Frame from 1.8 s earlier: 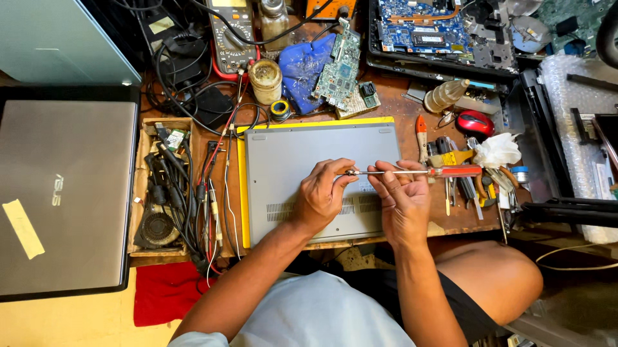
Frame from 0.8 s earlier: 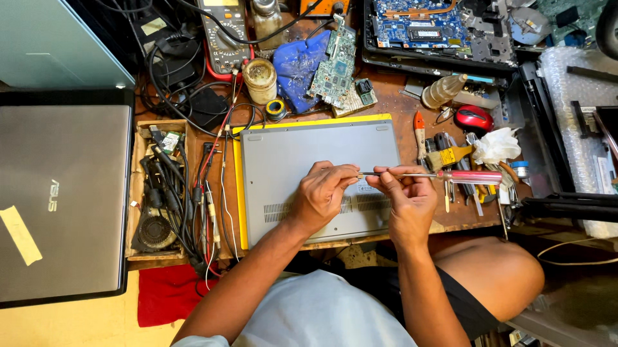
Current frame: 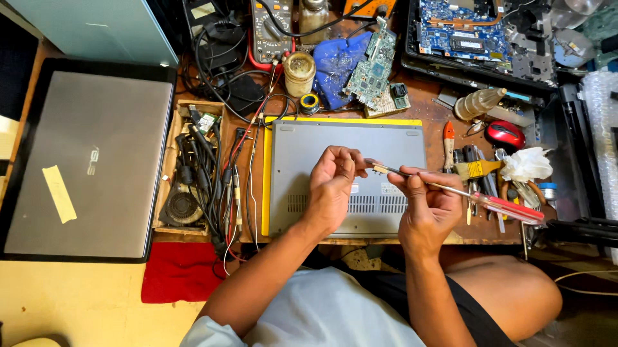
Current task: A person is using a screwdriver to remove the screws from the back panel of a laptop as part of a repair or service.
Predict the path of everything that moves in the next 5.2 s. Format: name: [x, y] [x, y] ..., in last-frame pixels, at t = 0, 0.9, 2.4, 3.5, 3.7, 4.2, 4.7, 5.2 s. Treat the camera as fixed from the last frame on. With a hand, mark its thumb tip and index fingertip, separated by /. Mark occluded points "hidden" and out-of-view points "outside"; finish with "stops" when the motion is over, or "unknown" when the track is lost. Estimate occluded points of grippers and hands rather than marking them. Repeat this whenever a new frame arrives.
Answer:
red-handled screwdriver: [475, 198] [373, 142] [258, 151] [473, 194] [483, 203] [498, 220] [515, 233] [544, 215]
small cluster of screws: [379, 169] [297, 165] hidden [377, 190] [393, 193] [409, 192] [420, 191] [450, 181]
left hand: [352, 157]/[349, 161] [277, 176]/[271, 158] [232, 166]/[270, 161] [381, 199]/[377, 178] [397, 198]/[397, 188] [403, 180]/[405, 189] [399, 182]/[404, 187] [397, 185]/[394, 173]
right hand: [417, 174]/[424, 179] [325, 151]/[328, 151] [231, 185]/[247, 134] [425, 192]/[432, 193] [434, 196]/[441, 197] [445, 202]/[451, 207] [466, 209]/[471, 214] [492, 192]/[496, 196]

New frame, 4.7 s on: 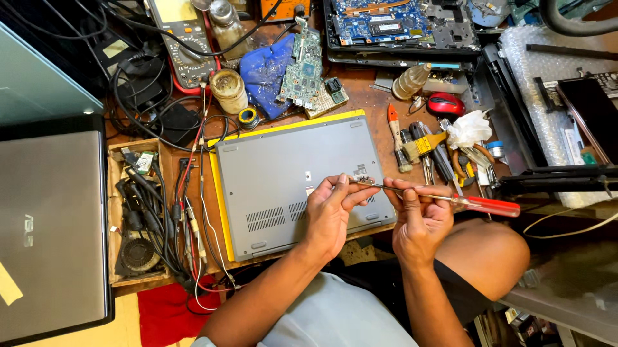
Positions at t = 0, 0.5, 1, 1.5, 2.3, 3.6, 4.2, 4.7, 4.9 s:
red-handled screwdriver: [458, 200] [476, 179] [425, 145] [411, 126] [415, 126] [463, 110] [459, 130] [452, 127] [450, 125]
small cluster of screws: [365, 180] [389, 165] [382, 159] hidden hidden [376, 135] [373, 129] [362, 120] [360, 119]
left hand: [345, 176]/[351, 179] [344, 180]/[342, 168] [353, 183]/[359, 169] [386, 152]/[393, 164] [397, 156]/[400, 143] [378, 143]/[381, 136] [351, 118]/[358, 125] [347, 116]/[356, 120] [348, 116]/[356, 119]
right hand: [410, 188]/[416, 191] [427, 167]/[432, 170] [394, 149]/[400, 151] [387, 144]/[405, 112] [394, 123]/[435, 113] [459, 115]/[463, 101] [407, 124]/[411, 125] [398, 118]/[403, 121] [397, 116]/[402, 119]

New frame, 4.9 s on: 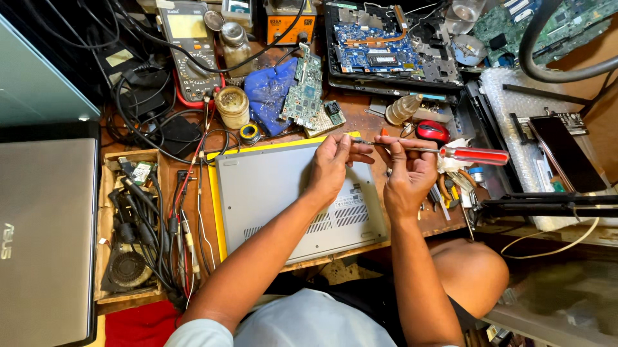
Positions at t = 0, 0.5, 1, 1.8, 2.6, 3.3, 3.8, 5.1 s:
red-handled screwdriver: [445, 151] [427, 126] [396, 107] [387, 102] [386, 104] [429, 119] [435, 132] [356, 106]
small cluster of screws: [359, 141] [364, 135] hidden hidden hidden hidden [348, 127] hidden
left hand: [348, 137]/[355, 140] [329, 137]/[329, 121] [335, 144]/[339, 133] [336, 144]/[339, 135] [336, 144]/[339, 135] [356, 141]/[355, 136] [336, 126]/[336, 126] [311, 130]/[321, 120]
right hand: [396, 140]/[401, 143] [390, 127]/[391, 128] [370, 123]/[374, 121] [364, 122]/[359, 107] [363, 120]/[365, 121] [389, 123]/[393, 122] [393, 124]/[393, 127] [327, 125]/[335, 127]

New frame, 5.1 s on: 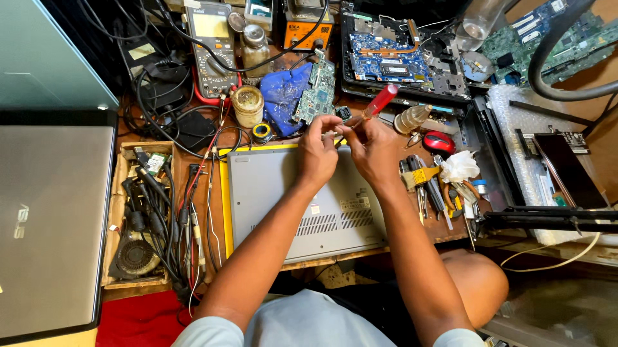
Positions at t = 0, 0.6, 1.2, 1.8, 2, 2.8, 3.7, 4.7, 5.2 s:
red-handled screwdriver: [371, 110] [368, 103] [351, 105] [407, 112] [408, 130] [378, 147] [352, 136] [284, 109] [283, 117]
small cluster of screws: hidden hidden hidden hidden hidden [298, 165] [275, 151] hidden hidden
left hand: [324, 131]/[335, 122] [345, 138]/[354, 138] [346, 130]/[346, 135] [342, 157]/[344, 132] [326, 163]/[329, 147] [292, 164]/[291, 165] [265, 157]/[270, 157] [249, 163]/[248, 149] [236, 166]/[224, 148]
right hand: [341, 127]/[349, 129] [356, 108]/[361, 77] [346, 114]/[347, 98] [394, 109]/[404, 103] [371, 140]/[374, 130] [321, 155]/[325, 156] [299, 143]/[302, 144] [266, 138]/[258, 134] [261, 140]/[262, 140]

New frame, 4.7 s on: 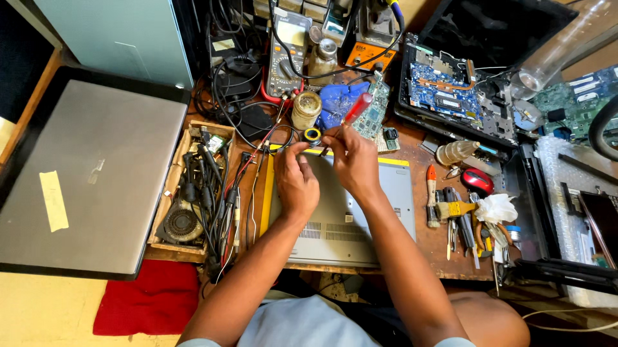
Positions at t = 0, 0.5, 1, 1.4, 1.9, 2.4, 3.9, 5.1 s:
red-handled screwdriver: [351, 116] [348, 122] [349, 115] [368, 127] [393, 131] [404, 144] [319, 111] [308, 112]
left hand: [302, 159]/[306, 146] [291, 160]/[286, 141] [294, 163]/[291, 142] [309, 158]/[308, 144] [327, 159]/[324, 160] [307, 149]/[310, 151] [346, 191]/[343, 177] [343, 190]/[337, 183]
right hand: [327, 139]/[321, 134] [322, 140]/[323, 140] [322, 137]/[325, 140] [334, 138]/[333, 142] [356, 142]/[352, 144] [363, 143]/[356, 145] [291, 134]/[297, 138] [283, 130]/[287, 122]

